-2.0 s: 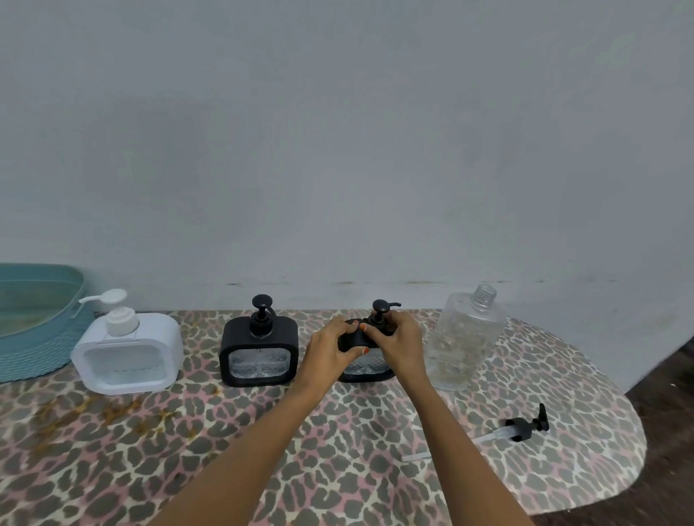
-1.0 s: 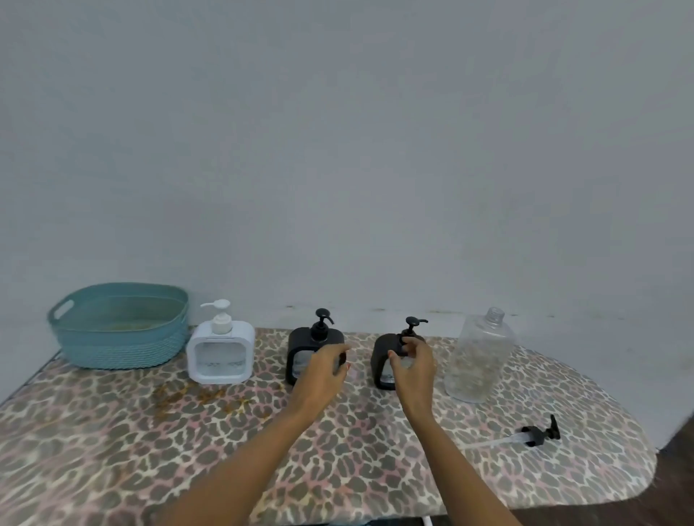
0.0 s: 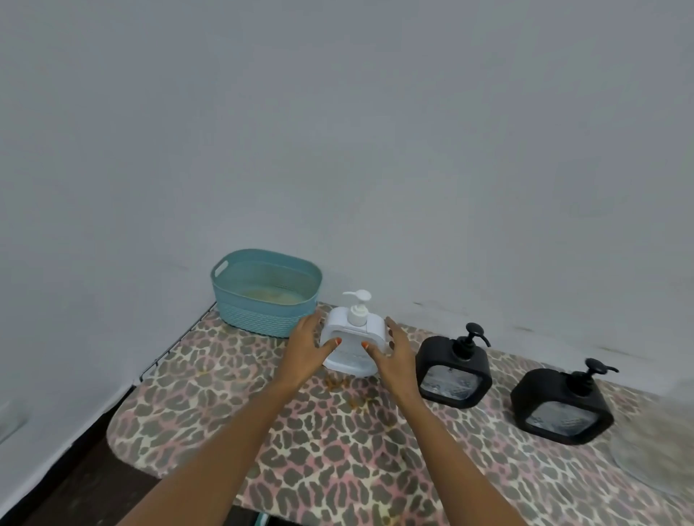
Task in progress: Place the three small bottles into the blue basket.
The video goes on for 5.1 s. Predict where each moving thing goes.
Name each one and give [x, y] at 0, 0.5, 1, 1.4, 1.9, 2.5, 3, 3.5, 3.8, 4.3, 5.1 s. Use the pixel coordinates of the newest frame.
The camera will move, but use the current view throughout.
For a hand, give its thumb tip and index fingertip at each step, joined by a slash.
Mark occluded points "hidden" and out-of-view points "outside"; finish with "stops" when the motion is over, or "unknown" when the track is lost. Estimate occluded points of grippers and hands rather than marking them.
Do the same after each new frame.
small white pump bottle: [354, 339] [352, 339] [317, 293] [278, 251] [254, 271] [247, 275] [247, 275] [242, 267] stops
left hand: [339, 337]/[321, 310] [344, 339]/[337, 308] [304, 291]/[290, 265] [266, 252]/[249, 231] [251, 279]/[231, 258] [245, 288]/[218, 269] [246, 282]/[216, 263] [294, 311]/[286, 294] [359, 334]/[355, 316] [450, 374]/[441, 330] [440, 370]/[439, 343]
right hand: [364, 339]/[383, 317] [370, 338]/[379, 316] [341, 283]/[345, 262] [306, 239]/[303, 227] [281, 256]/[276, 262] [267, 270]/[260, 263] [266, 273]/[271, 245] [313, 305]/[313, 297] [371, 338]/[371, 327] [480, 372]/[484, 358] [485, 375]/[488, 355]

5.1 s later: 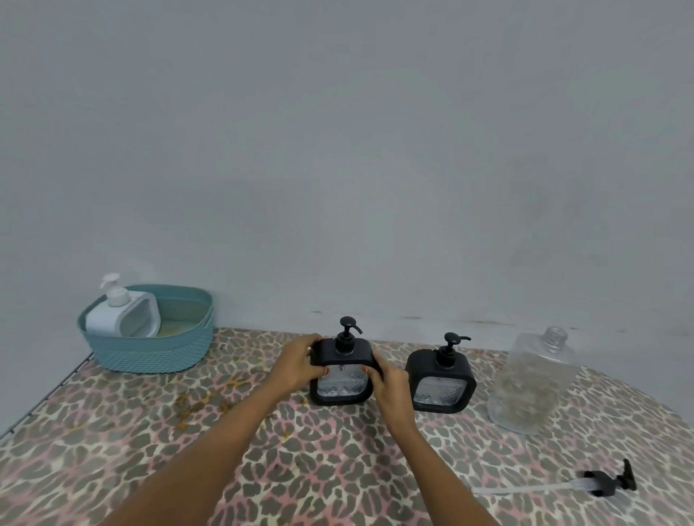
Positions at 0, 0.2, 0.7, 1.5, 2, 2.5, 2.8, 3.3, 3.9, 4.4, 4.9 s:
small black pump bottle: [343, 369] [335, 359] [268, 325] [169, 294] [159, 306] [163, 312] [162, 311] [162, 314] [149, 314] stops
left hand: [327, 370]/[326, 344] [319, 363]/[316, 337] [250, 330]/[239, 300] [153, 293]/[131, 278] [148, 314]/[121, 302] [153, 321]/[118, 310] [152, 320]/[109, 304] [150, 323]/[122, 315] [212, 323]/[208, 316] [354, 356]/[353, 344] [434, 379]/[421, 347]
right hand: [368, 366]/[372, 347] [361, 354]/[364, 335] [300, 315]/[295, 302] [197, 273]/[191, 269] [181, 290]/[177, 286] [178, 300]/[177, 296] [175, 311]/[173, 304] [172, 312]/[170, 291] [238, 325]/[240, 311] [390, 360]/[389, 352] [472, 385]/[482, 365]

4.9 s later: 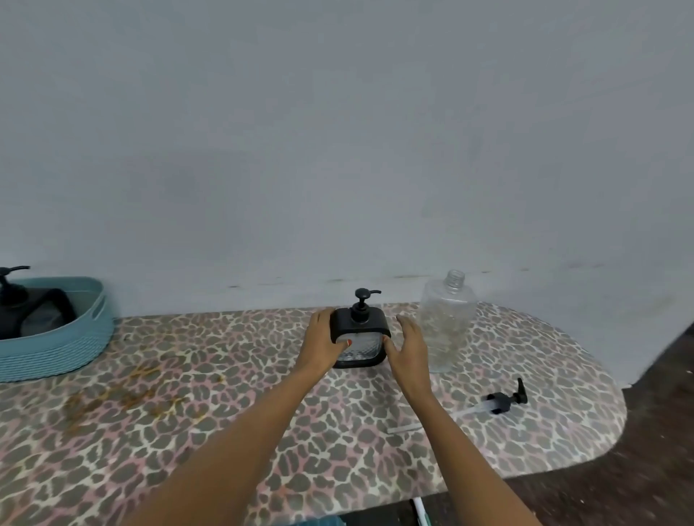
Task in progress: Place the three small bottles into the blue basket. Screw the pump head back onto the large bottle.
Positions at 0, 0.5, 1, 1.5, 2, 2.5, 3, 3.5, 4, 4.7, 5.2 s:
small black pump bottle: [359, 335] [356, 338] [302, 325] [162, 299] [90, 279] [79, 282] [86, 298] [85, 303] [71, 304] stops
left hand: [350, 336]/[337, 307] [346, 337]/[338, 313] [279, 330]/[268, 305] [112, 307]/[89, 281] [41, 282]/[4, 267] [53, 287]/[8, 275] [64, 310]/[18, 302] [56, 308]/[34, 313] [41, 305]/[9, 292] [252, 298]/[240, 284] [409, 325]/[393, 298]
right hand: [386, 335]/[396, 315] [385, 336]/[382, 319] [324, 320]/[316, 307] [179, 285]/[169, 274] [104, 252]/[92, 249] [94, 264]/[73, 259] [94, 286]/[84, 278] [104, 287]/[90, 288] [109, 289]/[116, 270] [305, 297]/[311, 284] [452, 321]/[457, 313]

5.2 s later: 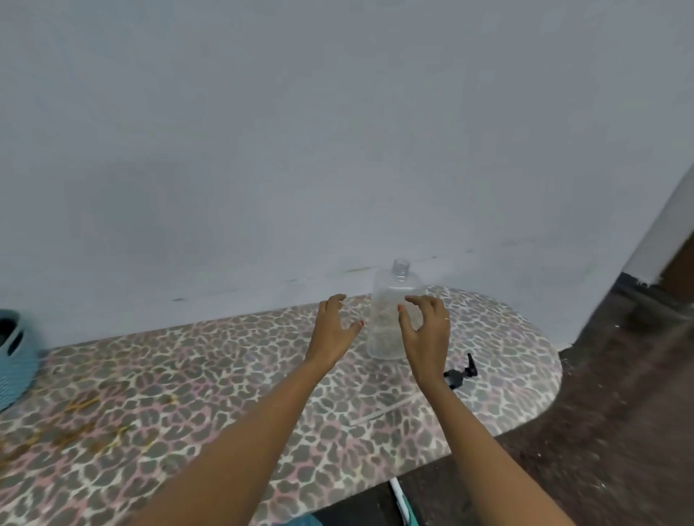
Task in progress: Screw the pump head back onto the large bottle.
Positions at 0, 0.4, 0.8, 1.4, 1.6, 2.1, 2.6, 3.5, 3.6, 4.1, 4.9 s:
large clear bottle: [394, 311] [395, 311] [364, 311] [222, 359] [217, 366] stops
black pump head with long tube: [454, 379] [454, 379] [454, 379] [454, 379] [454, 379] [454, 379] [461, 373] [388, 294] [367, 267] [264, 130] [215, 290]
left hand: [362, 317]/[345, 292] [400, 310]/[377, 278] [361, 303]/[343, 278] [210, 355]/[189, 327] [206, 364]/[182, 338] [204, 369]/[182, 336] [201, 374]/[179, 341] [205, 368]/[183, 337] stops
right hand: [402, 307]/[407, 300] [401, 315]/[420, 295] [371, 310]/[383, 289] [225, 359]/[247, 329] [220, 365]/[242, 337] [288, 353]/[305, 339] [448, 365]/[463, 375] [372, 294]/[381, 294] [349, 264]/[361, 262] [234, 127]/[254, 115] [189, 303]/[201, 276]

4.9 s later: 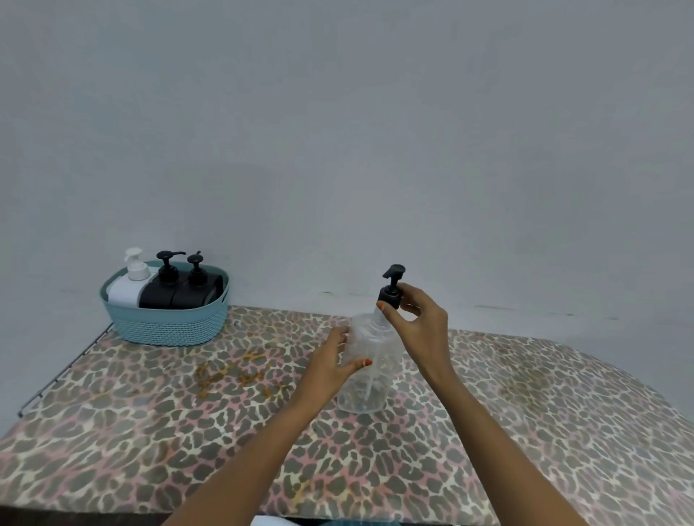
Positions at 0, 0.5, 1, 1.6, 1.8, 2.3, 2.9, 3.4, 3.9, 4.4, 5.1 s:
black pump head with long tube: [390, 296] [385, 306] stops
right hand: [380, 303]/[390, 282] [371, 312]/[388, 296] [369, 313]/[388, 303] [364, 315]/[384, 300] [362, 313]/[390, 300] [362, 316]/[390, 303] [362, 316]/[389, 302] [365, 315]/[389, 301] [367, 317]/[386, 301] [370, 319]/[385, 301] [361, 315]/[385, 301]

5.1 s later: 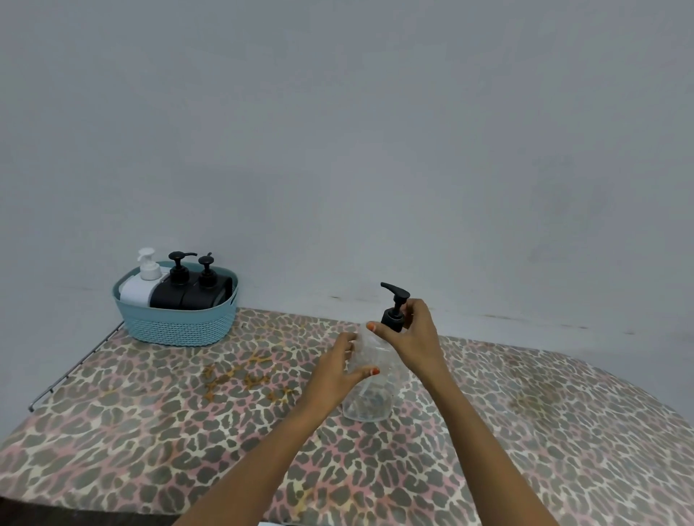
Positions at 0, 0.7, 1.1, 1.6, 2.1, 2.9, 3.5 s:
large clear bottle: [375, 371] [375, 371] [374, 371] [379, 370] [383, 365] [489, 322] [495, 331]
black pump head with long tube: [394, 319] [392, 317] [392, 317] [392, 317] [398, 317] [498, 282] [508, 292]
left hand: [380, 365]/[362, 335] [379, 364]/[364, 331] [379, 358]/[366, 333] [380, 367]/[366, 337] [379, 399]/[363, 357] [490, 342]/[471, 322] [491, 348]/[465, 317]
right hand: [369, 321]/[394, 308] [380, 326]/[383, 306] [378, 322]/[387, 305] [380, 373]/[395, 345] [377, 412]/[387, 384] [487, 355]/[496, 327] [489, 363]/[506, 341]

